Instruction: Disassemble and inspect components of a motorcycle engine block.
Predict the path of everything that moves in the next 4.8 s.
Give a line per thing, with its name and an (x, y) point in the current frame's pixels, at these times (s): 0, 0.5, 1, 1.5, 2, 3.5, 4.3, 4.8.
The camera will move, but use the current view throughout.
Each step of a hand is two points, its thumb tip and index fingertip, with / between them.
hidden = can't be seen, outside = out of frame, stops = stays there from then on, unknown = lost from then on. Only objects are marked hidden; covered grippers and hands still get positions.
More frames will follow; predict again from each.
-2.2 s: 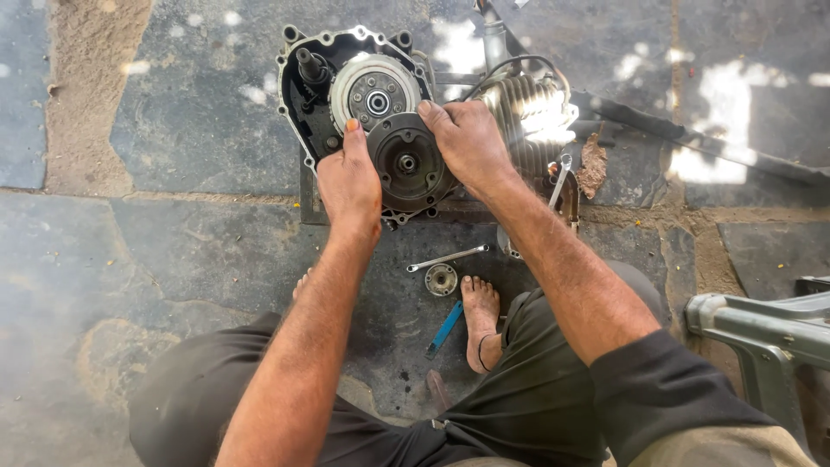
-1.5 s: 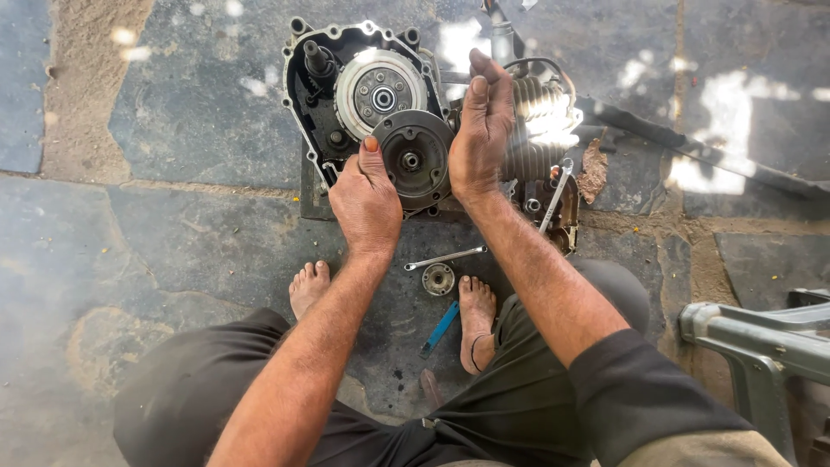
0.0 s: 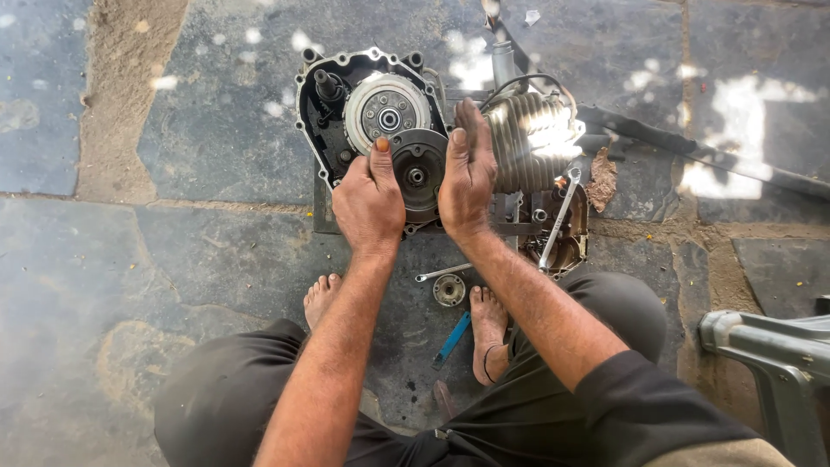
dark round metal rotor with hub: (415, 175) (407, 168) (417, 165) (433, 172) (424, 166) (418, 165) (428, 158) (426, 159)
left hand: (384, 143)/(385, 180) (366, 147)/(380, 179) (432, 201)/(367, 126) (433, 225)/(465, 136) (394, 167)/(400, 168) (422, 162)/(408, 160) (370, 174)/(405, 177) (383, 179)/(396, 180)
right hand: (458, 130)/(464, 102) (435, 111)/(451, 70) (477, 107)/(475, 89) (486, 133)/(473, 144) (456, 145)/(445, 144) (419, 177)/(426, 157) (420, 167)/(435, 138) (422, 161)/(432, 144)

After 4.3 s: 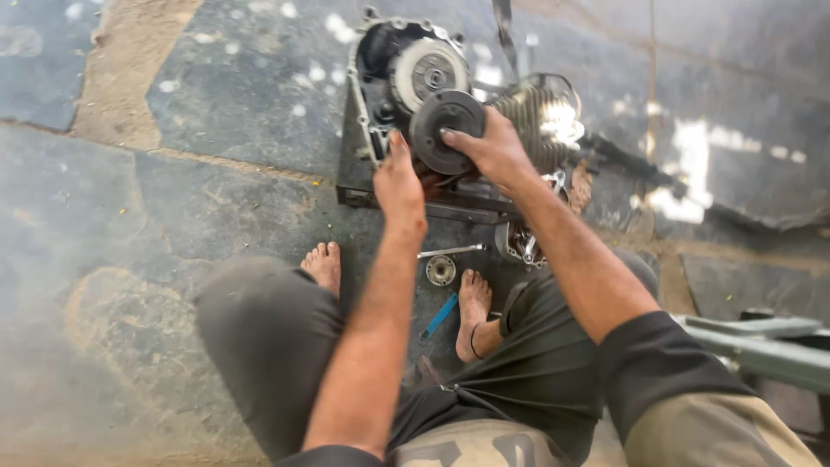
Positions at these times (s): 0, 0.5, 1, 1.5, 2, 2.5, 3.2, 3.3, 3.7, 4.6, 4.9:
dark round metal rotor with hub: (446, 131) (445, 131) (439, 134) (441, 135) (442, 138) (435, 138) (434, 133) (435, 129) (452, 120) (460, 109) (459, 110)
left hand: (396, 134)/(421, 146) (407, 140)/(413, 148) (415, 127)/(421, 147) (423, 131)/(424, 148) (424, 130)/(424, 150) (397, 137)/(386, 136) (323, 143)/(339, 148) (323, 144)/(338, 148) (332, 143)/(343, 143) (353, 150)/(356, 146) (356, 152)/(355, 148)
right hand: (442, 134)/(454, 115) (443, 130)/(449, 121) (455, 81)/(463, 123) (452, 82)/(462, 127) (455, 86)/(469, 128) (445, 116)/(472, 93) (431, 166)/(440, 80) (435, 163)/(441, 78) (448, 152)/(444, 71) (457, 148)/(450, 71) (457, 149)/(447, 74)

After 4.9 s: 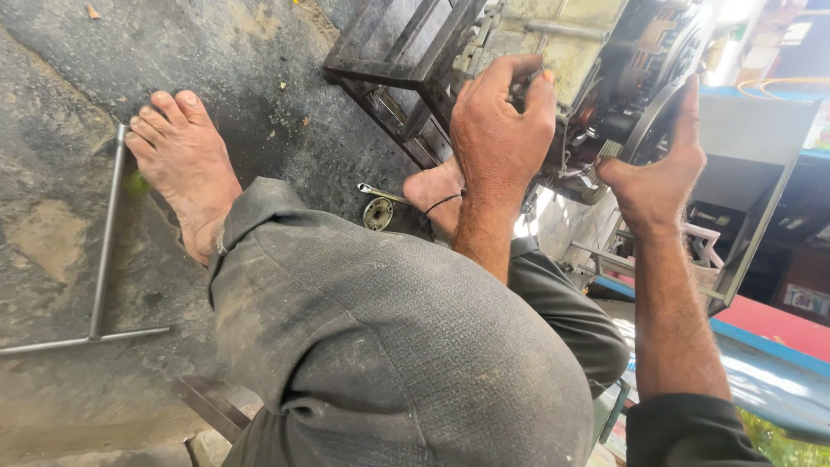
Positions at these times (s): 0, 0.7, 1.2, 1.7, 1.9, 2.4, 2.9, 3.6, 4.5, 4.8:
dark round metal rotor with hub: (656, 128) (636, 135) (637, 135) (642, 142) (643, 142) (623, 142) (638, 128) (634, 133) (625, 137) (628, 136)
left hand: (546, 76)/(536, 64) (546, 71)/(525, 63) (548, 63)/(522, 58) (551, 51)/(529, 51) (550, 52)/(531, 51) (636, 53)/(617, 35) (669, 98)/(636, 103) (647, 95)/(606, 124) (638, 102)/(595, 129) (633, 107)/(590, 133)
right hand: (607, 161)/(693, 82) (586, 159)/(692, 88) (575, 159)/(692, 90) (733, 92)/(692, 88) (756, 71)/(698, 93) (708, 104)/(675, 119) (680, 85)/(640, 97) (672, 101)/(637, 128) (656, 112)/(626, 140) (664, 106)/(636, 134)

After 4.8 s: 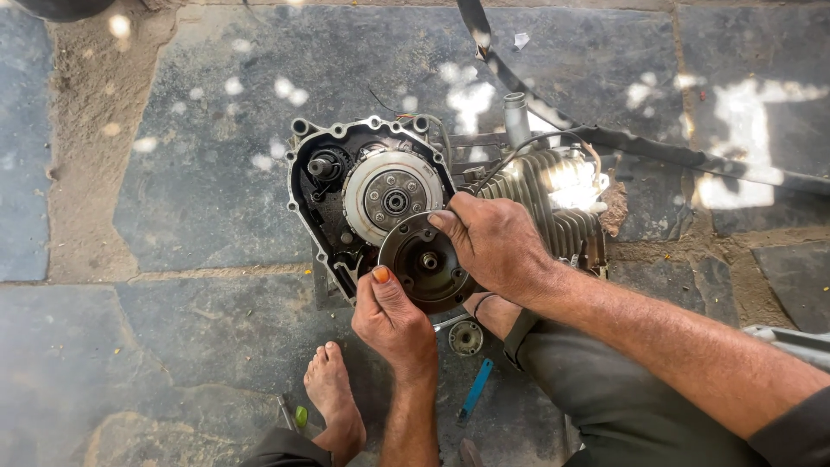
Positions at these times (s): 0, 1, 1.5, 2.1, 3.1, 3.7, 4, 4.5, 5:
dark round metal rotor with hub: (429, 261) (430, 256) (421, 247) (423, 243) (469, 254) (412, 378) (417, 367) (487, 378) (497, 423)
left hand: (380, 269)/(402, 281) (381, 240)/(401, 262) (368, 255)/(396, 270) (372, 228)/(379, 248) (424, 276)/(402, 300) (337, 351)/(357, 386) (308, 326)/(374, 327) (446, 378)/(435, 361) (437, 430)/(458, 445)
right hand: (431, 219)/(462, 232) (449, 210)/(459, 231) (427, 197)/(447, 213) (443, 188)/(460, 213) (536, 146)/(506, 188) (452, 329)/(436, 322) (464, 355)/(437, 323) (533, 416)/(538, 387) (526, 383)/(531, 383)

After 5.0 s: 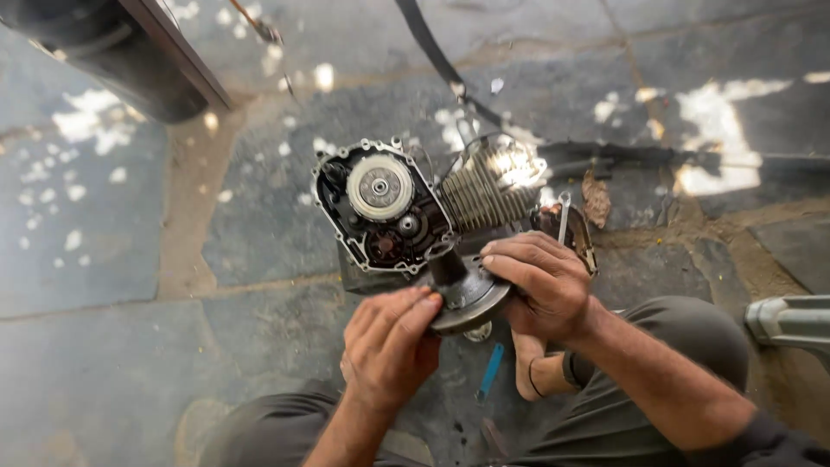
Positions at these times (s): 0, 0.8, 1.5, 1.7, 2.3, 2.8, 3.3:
dark round metal rotor with hub: (463, 297) (483, 311) (494, 301) (492, 303) (486, 313) (477, 317) (486, 326)
left hand: (422, 306)/(425, 295) (486, 321)/(474, 308) (479, 320)/(466, 291) (487, 319)/(458, 279) (493, 321)/(481, 301) (475, 323)/(486, 329) (485, 340)/(487, 343)
right hand: (491, 280)/(483, 267) (496, 318)/(494, 312) (513, 298)/(515, 287) (507, 307)/(513, 290) (502, 310)/(499, 292) (489, 339)/(481, 275) (486, 364)/(461, 314)

